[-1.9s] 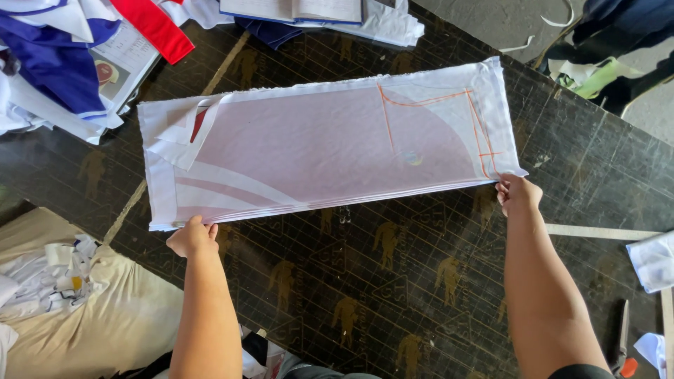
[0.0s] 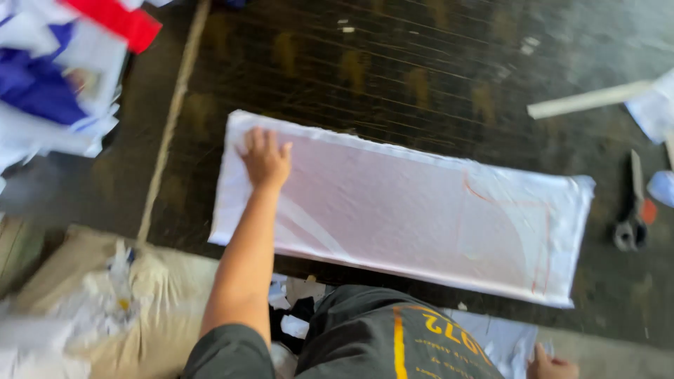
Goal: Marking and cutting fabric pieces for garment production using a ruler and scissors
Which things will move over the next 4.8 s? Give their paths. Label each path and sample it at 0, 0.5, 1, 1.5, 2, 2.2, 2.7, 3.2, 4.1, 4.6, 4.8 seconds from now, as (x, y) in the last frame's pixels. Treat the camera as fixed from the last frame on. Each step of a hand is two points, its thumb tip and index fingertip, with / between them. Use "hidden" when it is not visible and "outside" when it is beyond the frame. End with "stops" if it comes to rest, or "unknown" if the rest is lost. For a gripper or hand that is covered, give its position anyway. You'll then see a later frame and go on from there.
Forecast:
folded lilac and white printed fabric stack: (400, 208) (402, 208) (439, 221) stops
metal L-square ruler: (632, 92) (632, 92) (632, 92) (632, 92) (632, 92) (632, 92) (632, 92) outside outside outside outside
orange tailor's chalk: (649, 212) (649, 212) (649, 212) (649, 212) (653, 218) (659, 239) (656, 248) stops
left hand: (289, 146)/(273, 135) (412, 242)/(412, 233) (510, 299)/(512, 288) (539, 294)/(534, 295) (541, 295)/(535, 297) (534, 295)/(530, 294) (528, 291)/(523, 291) (532, 294)/(528, 290) (514, 302)/(514, 291) (508, 286)/(509, 295) (508, 285)/(506, 289)
right hand: (527, 342)/(542, 360) (526, 294)/(548, 287) (613, 291)/(624, 292) (615, 231)/(636, 223) (642, 221)/(658, 208) (646, 241)/(662, 230) outside (671, 289)/outside (666, 292)/(672, 290) (672, 281)/outside (640, 258)/(660, 255)

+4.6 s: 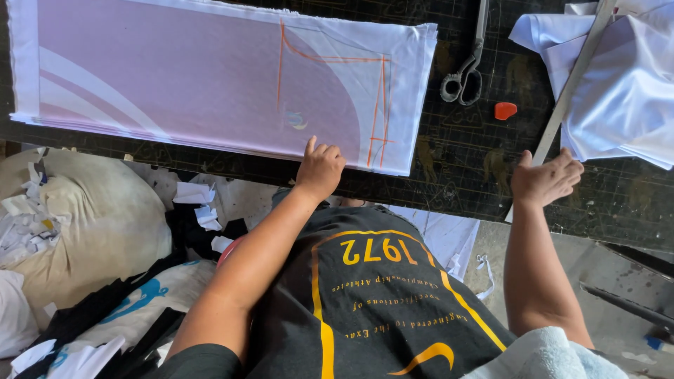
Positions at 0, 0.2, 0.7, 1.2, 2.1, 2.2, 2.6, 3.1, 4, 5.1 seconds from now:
metal L-square ruler: (602, 16) (601, 17) (601, 17) (592, 38) (313, 78) (296, 94) (244, 142) (275, 195) (290, 183) (364, 149)
orange tailor's chalk: (505, 111) (505, 111) (505, 111) (505, 111) (505, 111) (505, 111) (505, 111) (505, 111) (499, 139) (326, 216)
left hand: (333, 161)/(336, 171) (339, 162)/(338, 167) (339, 166)/(338, 168) (335, 163)/(337, 168) (311, 95)/(318, 93) (294, 121)/(311, 104) (257, 145)/(256, 145) (286, 184)/(268, 194) (304, 173)/(280, 179) (374, 139)/(369, 142)
right hand: (527, 151)/(566, 150) (483, 123)/(496, 113) (456, 98)/(464, 87) (520, 159)/(548, 161) (489, 279)/(502, 273) (496, 267)/(508, 259) (543, 99)/(551, 99) (451, 119)/(470, 105) (491, 137)/(505, 139) (323, 218)/(325, 215)

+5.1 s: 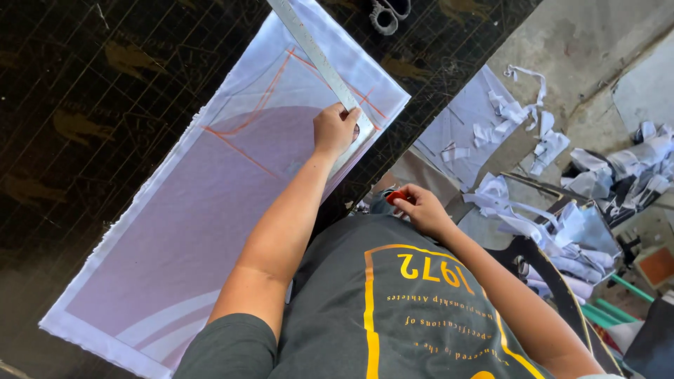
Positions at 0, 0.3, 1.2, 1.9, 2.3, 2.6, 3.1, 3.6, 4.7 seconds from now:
metal L-square ruler: (363, 126) (367, 127) (366, 127) (365, 128) (366, 130) (367, 127) (345, 106) (212, 80) (168, 83)
orange tailor's chalk: (395, 197) (377, 174) (362, 142) (365, 151) (361, 153) (372, 154) (400, 172) (404, 177) (376, 135)
left hand: (356, 110)/(354, 116) (356, 110)/(354, 118) (356, 110)/(354, 118) (357, 111)/(355, 119) (357, 111)/(356, 121) (355, 111)/(353, 119) (335, 83)/(333, 99) (208, 51)/(206, 55) (361, 182)/(352, 159)
right hand: (396, 201)/(394, 197) (376, 179)/(375, 174) (363, 148)/(362, 143) (364, 158)/(367, 151) (362, 160)/(365, 154) (372, 165)/(373, 157) (404, 177)/(402, 175) (408, 183)/(399, 167) (381, 128)/(375, 121)

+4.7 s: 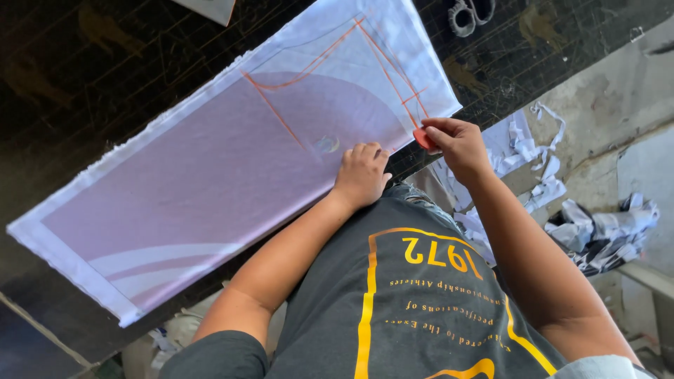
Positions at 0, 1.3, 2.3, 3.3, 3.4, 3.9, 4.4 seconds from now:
orange tailor's chalk: (424, 138) (401, 113) (395, 132) (429, 101) (426, 114) (430, 123) (439, 123)
left hand: (387, 178)/(386, 153) (382, 181)/(388, 154) (381, 184)/(387, 154) (389, 176)/(390, 154) (402, 169)/(405, 141) (413, 163)/(421, 133) (418, 135)/(418, 138)
right hand: (428, 132)/(424, 122) (401, 117)/(405, 105) (398, 136)/(396, 123) (432, 99)/(434, 88) (432, 116)/(429, 102) (435, 123)/(426, 111) (440, 122)/(431, 109)

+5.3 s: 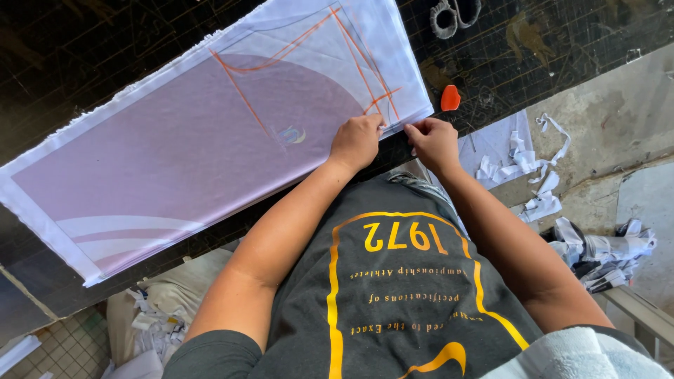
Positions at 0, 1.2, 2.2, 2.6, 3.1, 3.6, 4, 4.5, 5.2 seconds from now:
folded lilac and white printed fabric stack: (211, 132) (216, 131) (212, 141) (192, 144) (189, 151) (199, 143) (204, 146) stops
left hand: (379, 132)/(382, 127) (370, 135)/(374, 121) (154, 215)/(145, 214) (86, 285)/(103, 282) (90, 270)/(90, 275) (108, 263)/(92, 275) (98, 269)/(86, 278) (95, 277)/(86, 283) (95, 277)/(87, 283)
right hand: (407, 129)/(409, 132) (405, 112)/(405, 117) (410, 113)/(421, 116) (421, 107)/(413, 108) (435, 113)/(440, 95) (420, 117)/(435, 98) (416, 113)/(429, 96) (424, 111)/(437, 100) (427, 109)/(439, 100)

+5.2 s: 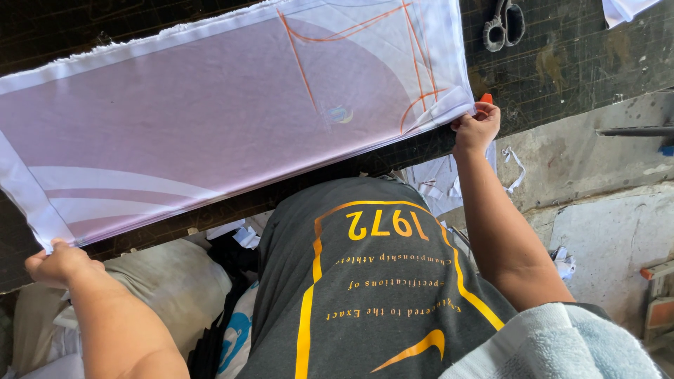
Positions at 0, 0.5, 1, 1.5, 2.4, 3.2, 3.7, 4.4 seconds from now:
folded lilac and white printed fabric stack: (237, 114) (234, 111) (242, 96) (253, 92) (266, 88) (253, 97) stops
left hand: (58, 245)/(47, 252) (51, 239)/(40, 253) (221, 165)/(220, 162) (412, 140)/(417, 122) (437, 126)/(440, 121) (418, 126)/(421, 126) (425, 126)/(421, 124) (428, 132)/(427, 128)
right hand: (463, 112)/(477, 105) (466, 112)/(481, 83) (459, 100)/(444, 93) (457, 109)/(458, 105) (460, 112)/(465, 118) (387, 13)/outside (445, 136)/(444, 132) (455, 136)/(459, 130)

